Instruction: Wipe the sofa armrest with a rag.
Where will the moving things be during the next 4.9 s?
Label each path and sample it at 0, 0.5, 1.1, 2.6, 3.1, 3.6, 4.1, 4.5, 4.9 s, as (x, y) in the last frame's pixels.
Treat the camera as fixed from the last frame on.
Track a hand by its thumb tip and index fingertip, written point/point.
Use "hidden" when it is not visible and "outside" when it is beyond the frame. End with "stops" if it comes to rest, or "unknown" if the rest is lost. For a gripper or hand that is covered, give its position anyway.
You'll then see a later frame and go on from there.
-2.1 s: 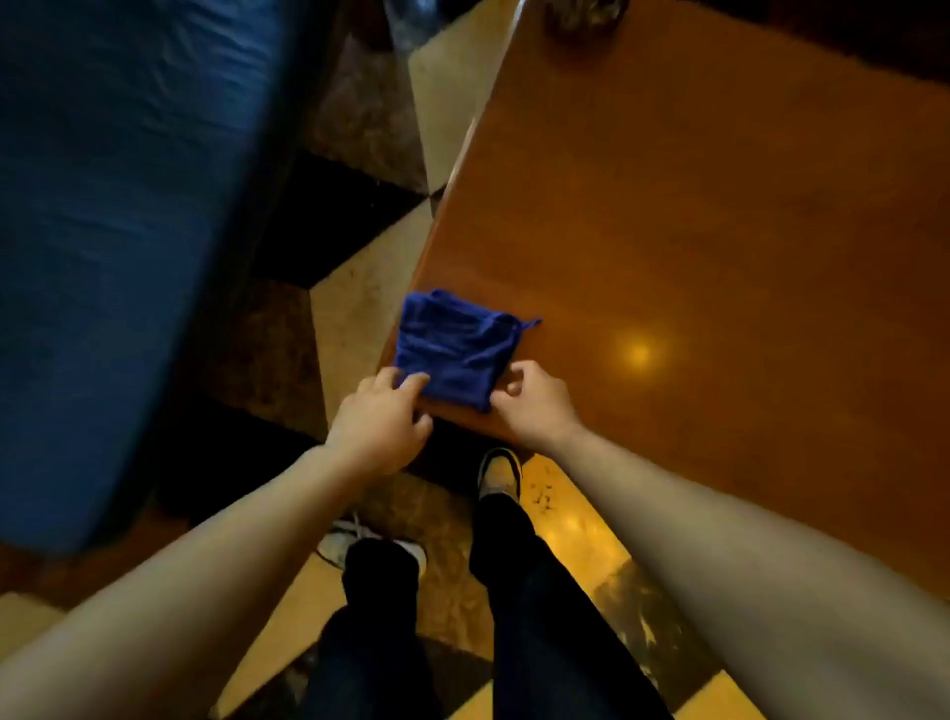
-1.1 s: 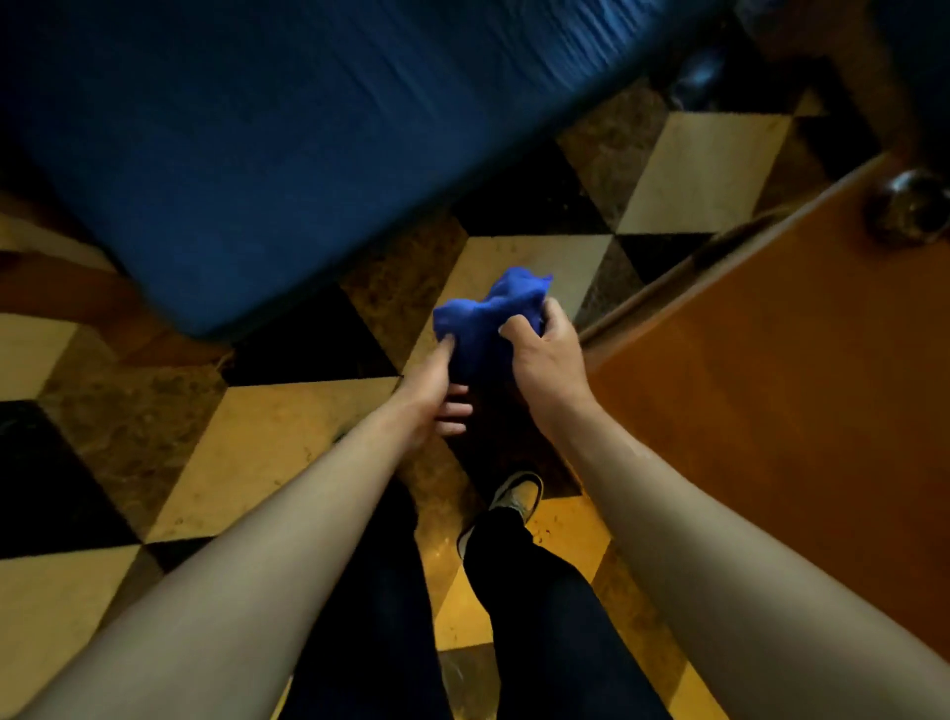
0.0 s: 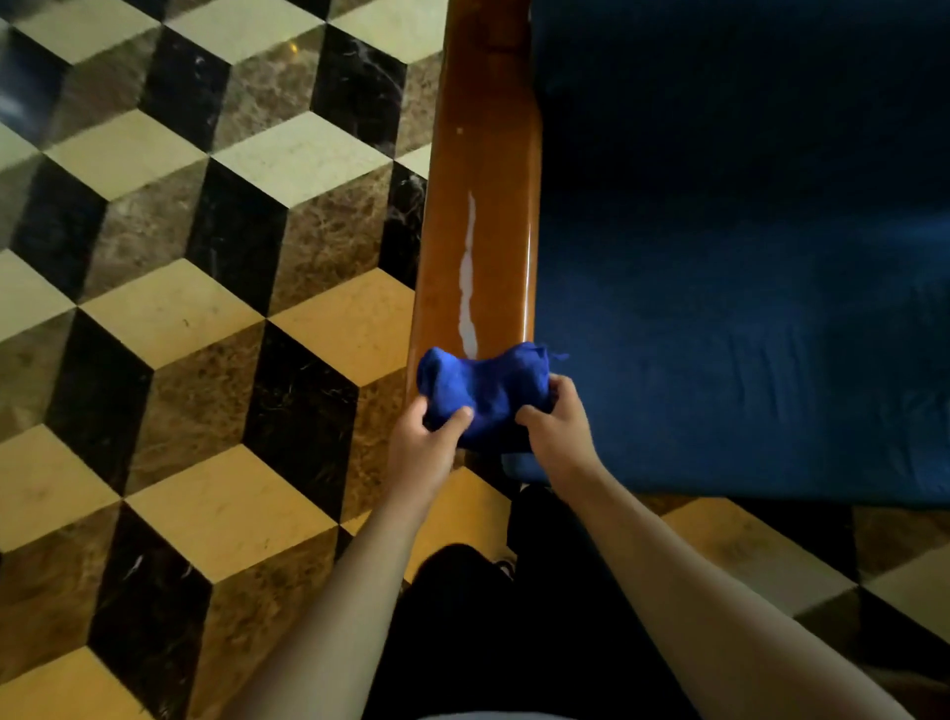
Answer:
blue rag: (487, 392) (470, 384) (507, 268) (473, 345) (516, 199) (470, 125) (495, 101) (456, 43) (451, 104)
left hand: (464, 410)/(453, 406) (440, 402)/(406, 390) (402, 303)/(414, 329) (400, 263)/(411, 281) (412, 241)/(426, 259) (422, 136)/(445, 159) (420, 62)/(440, 74) (410, 62)/(435, 73) (393, 114)/(425, 129)
right hand: (519, 419)/(525, 391) (442, 388)/(495, 361) (480, 259)/(543, 247) (441, 336)/(518, 298) (494, 193)/(545, 190) (430, 127)/(479, 82) (461, 77)/(527, 76) (443, 56)/(447, 8) (426, 117)/(462, 64)

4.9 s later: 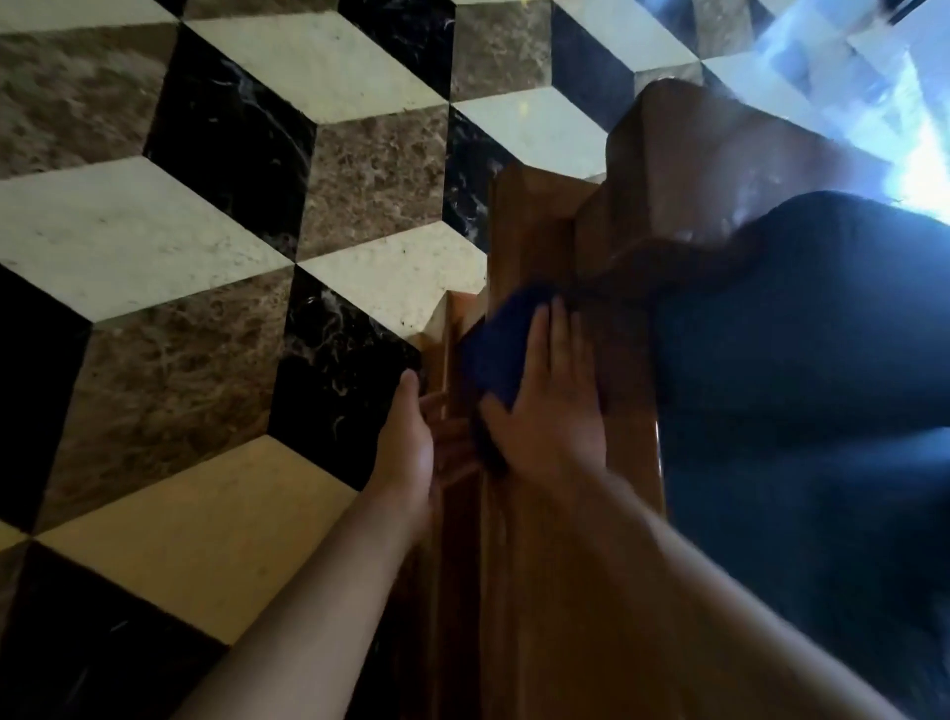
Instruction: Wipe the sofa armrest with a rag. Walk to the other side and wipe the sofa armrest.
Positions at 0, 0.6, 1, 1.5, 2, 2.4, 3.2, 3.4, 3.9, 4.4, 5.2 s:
blue rag: (517, 364) (635, 609) outside outside (528, 536) (530, 356) outside outside outside outside outside
left hand: (413, 369)/(462, 391) (467, 579)/(493, 581) outside outside (465, 494)/(485, 502) (493, 311)/(507, 329) outside outside outside outside outside
right hand: (478, 386)/(545, 310) (623, 626)/(638, 622) outside outside (470, 557)/(550, 499) (479, 376)/(541, 316) outside outside outside outside outside

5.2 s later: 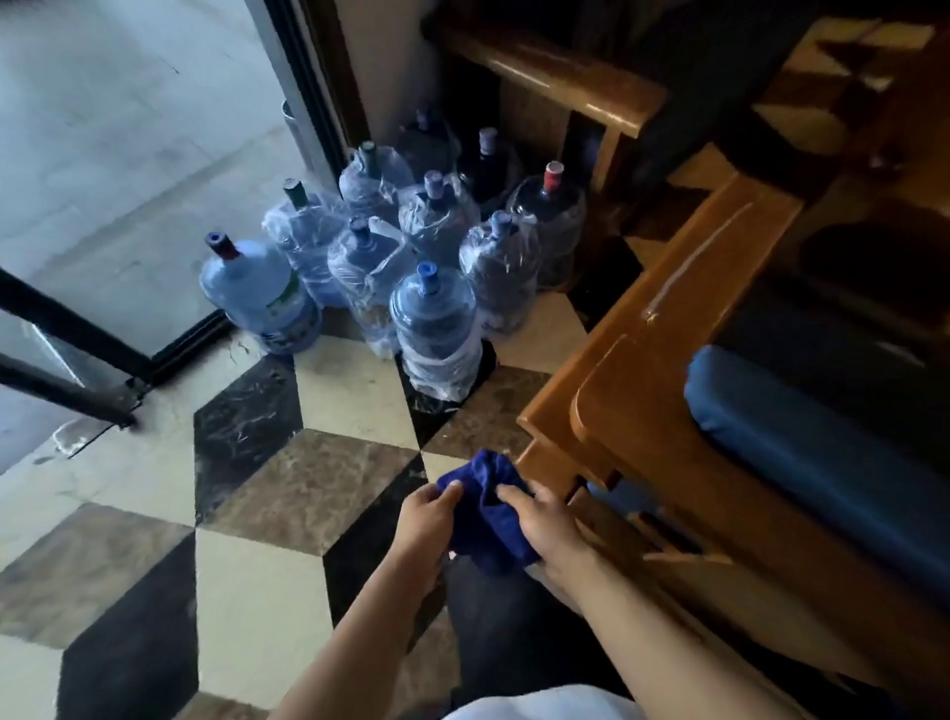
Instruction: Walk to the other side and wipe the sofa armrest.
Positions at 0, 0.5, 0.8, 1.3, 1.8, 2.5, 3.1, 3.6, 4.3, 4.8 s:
blue rag: (487, 511) (557, 402) (580, 373) (624, 339) (733, 299) (688, 317) (746, 268) (729, 213) (783, 209) (671, 278)
left hand: (459, 483)/(469, 493) (542, 394)/(548, 399) (562, 354)/(567, 368) (608, 311)/(605, 328) (652, 264)/(650, 290) (625, 266)/(632, 299) (651, 248)/(659, 275) (669, 215)/(679, 247) (699, 185)/(708, 207) (647, 237)/(660, 270)
right hand: (494, 490)/(491, 490) (526, 427)/(558, 404) (549, 369)/(582, 359) (582, 342)/(614, 322) (728, 287)/(736, 315) (647, 321)/(702, 305) (708, 270)/(736, 273) (682, 226)/(718, 193) (775, 193)/(782, 214) (625, 277)/(641, 270)

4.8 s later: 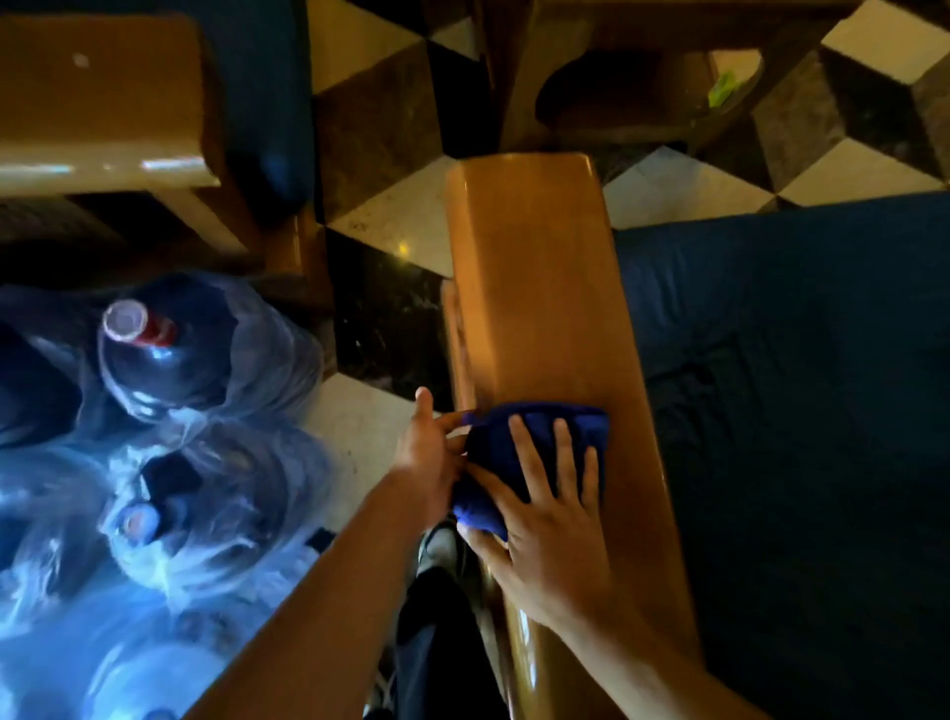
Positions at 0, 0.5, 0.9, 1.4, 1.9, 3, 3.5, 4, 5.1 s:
blue rag: (531, 460) outside outside (225, 654) (243, 232) (16, 93) (144, 54) (131, 140) outside
left hand: (424, 386)/(487, 418) outside outside (242, 678)/(292, 557) (185, 235)/(179, 220) (5, 175)/(77, 166) (13, 238)/(90, 205) outside/(25, 213) outside
right hand: (470, 533)/(474, 474) outside outside outside/(267, 541) (238, 226)/(268, 204) outside (131, 72)/(102, 40) (172, 167)/(72, 164) outside

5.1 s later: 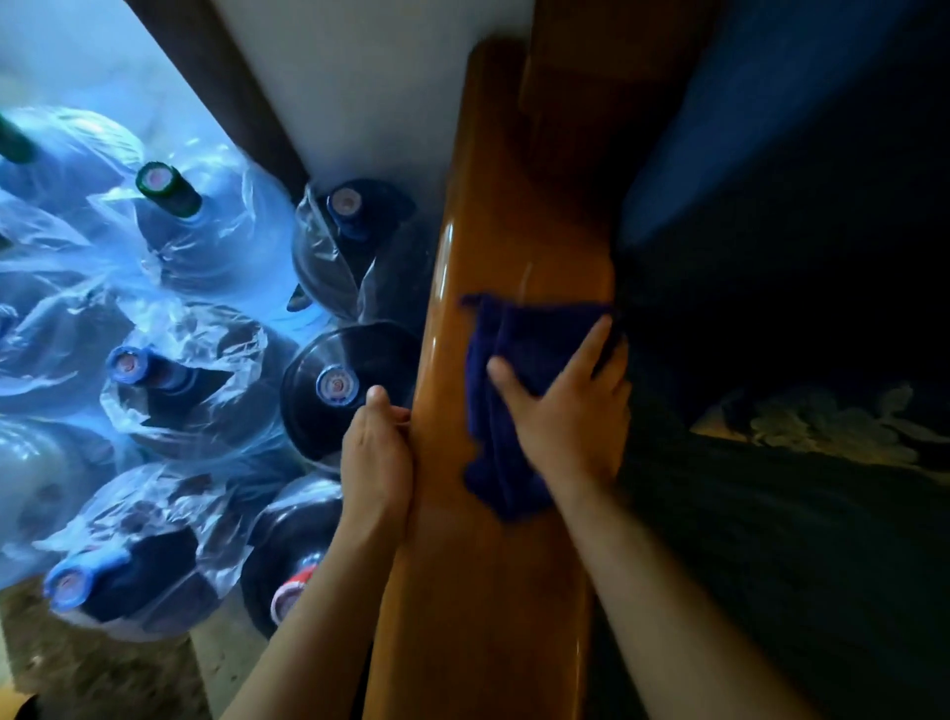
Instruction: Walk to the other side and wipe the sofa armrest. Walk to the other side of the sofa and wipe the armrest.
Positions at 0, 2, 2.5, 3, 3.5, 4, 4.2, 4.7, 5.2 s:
blue rag: (531, 393) (439, 410) outside outside outside outside outside outside outside
left hand: (374, 378)/(420, 413) outside outside outside outside outside outside outside outside
right hand: (502, 340)/(604, 310) (363, 512)/(397, 484) outside/(385, 702) outside outside outside outside outside outside

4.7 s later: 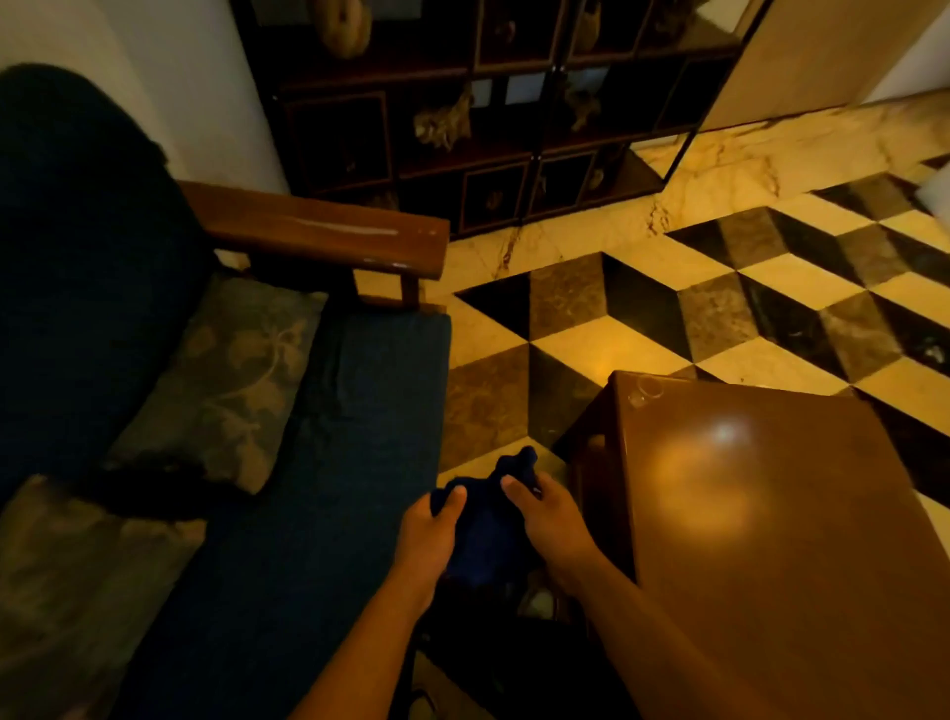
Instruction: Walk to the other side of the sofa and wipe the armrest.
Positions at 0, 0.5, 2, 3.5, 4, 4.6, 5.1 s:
blue rag: (487, 523) (513, 318) (344, 221) (398, 259) (242, 220) (207, 217) (186, 205)
left hand: (462, 486)/(468, 493) (488, 300)/(505, 311) (353, 271)/(373, 291) (351, 297)/(360, 292) (285, 246)/(301, 260) (249, 256)/(279, 263) (254, 262)/(278, 260)
right hand: (504, 480)/(500, 483) (503, 282)/(509, 289) (326, 212)/(338, 224) (415, 279)/(387, 288) (223, 226)/(199, 212) (172, 203)/(184, 210) (169, 198)/(158, 191)

